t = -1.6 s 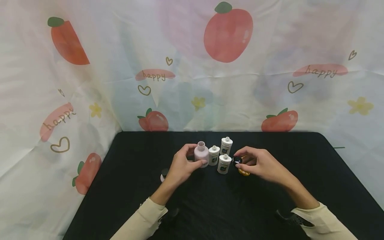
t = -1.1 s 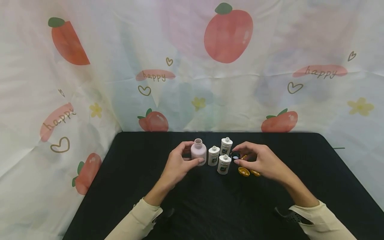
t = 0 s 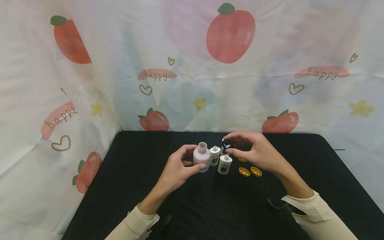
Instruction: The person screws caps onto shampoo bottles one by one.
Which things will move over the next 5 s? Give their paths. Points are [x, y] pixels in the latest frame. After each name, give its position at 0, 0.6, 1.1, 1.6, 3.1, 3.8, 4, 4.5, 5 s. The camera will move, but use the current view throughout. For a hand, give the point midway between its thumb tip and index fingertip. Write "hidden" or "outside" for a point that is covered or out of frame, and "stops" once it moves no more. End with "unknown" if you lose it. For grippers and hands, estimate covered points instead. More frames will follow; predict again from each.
black bottle cap: [227, 144] [218, 144] [219, 145] [212, 145] [210, 148] stops
right hand: [232, 145] [224, 147] [222, 147] [219, 146] [216, 147] [218, 146] [216, 146] [213, 148] [216, 146]

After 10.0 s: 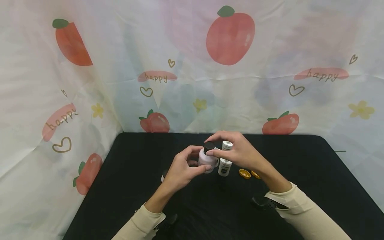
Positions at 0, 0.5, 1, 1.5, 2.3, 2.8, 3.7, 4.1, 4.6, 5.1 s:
right hand: [214, 149] [212, 148] [213, 149] [213, 148] [213, 147] [212, 147] [211, 146] [211, 146] [210, 146] [209, 143]

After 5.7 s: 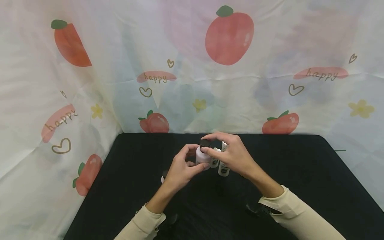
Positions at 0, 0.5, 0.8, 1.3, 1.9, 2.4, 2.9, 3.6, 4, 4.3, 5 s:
pink shampoo bottle: [203, 157] [203, 159] [202, 159] [199, 159] [197, 167] [193, 170] [189, 171] [187, 175] [186, 177] stops
black bottle cap: [205, 144] [205, 146] [205, 146] [202, 147] [196, 157] [191, 161] [189, 164] [187, 168] [186, 171] [185, 173] [183, 173]
left hand: [211, 156] [211, 155] [210, 155] [208, 157] [204, 163] [199, 166] [197, 168] [195, 173] [193, 176] [193, 177] [191, 178]
right hand: [209, 145] [210, 146] [209, 146] [206, 148] [202, 158] [198, 161] [195, 164] [193, 168] [192, 170] stops

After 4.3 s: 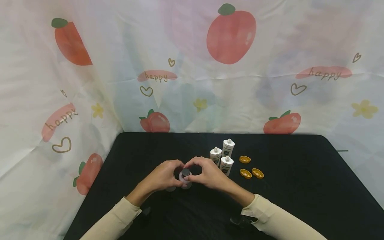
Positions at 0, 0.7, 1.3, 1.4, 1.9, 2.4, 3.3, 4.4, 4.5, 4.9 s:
left hand: [193, 177] [192, 178] [198, 170] [199, 169] [210, 165] [217, 163] [225, 161] [231, 163] stops
right hand: [192, 172] [191, 172] [201, 165] [203, 164] [218, 157] [228, 154] [241, 162] [248, 169] [249, 170] [249, 173]

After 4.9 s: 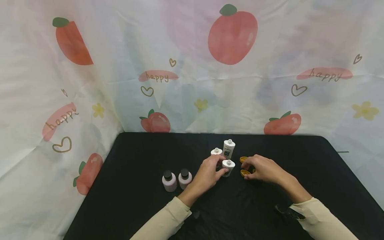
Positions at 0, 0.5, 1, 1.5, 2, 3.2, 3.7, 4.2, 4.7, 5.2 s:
white shampoo bottle: [228, 168] [229, 168] [226, 169] [223, 167] [215, 160] [201, 152] [198, 153] [200, 155] [207, 157] [208, 158]
gold oval cap: [245, 173] [246, 173] [245, 170] [242, 162] [239, 159] [233, 153] [228, 152] [226, 149] [225, 146] [222, 143]
left hand: [233, 165] [235, 168] [233, 167] [230, 164] [222, 156] [209, 151] [206, 153] [207, 155] [213, 157] [216, 157]
right hand: [249, 173] [251, 174] [250, 170] [245, 163] [243, 159] [237, 153] [233, 151] [232, 149] [230, 146] [227, 143]

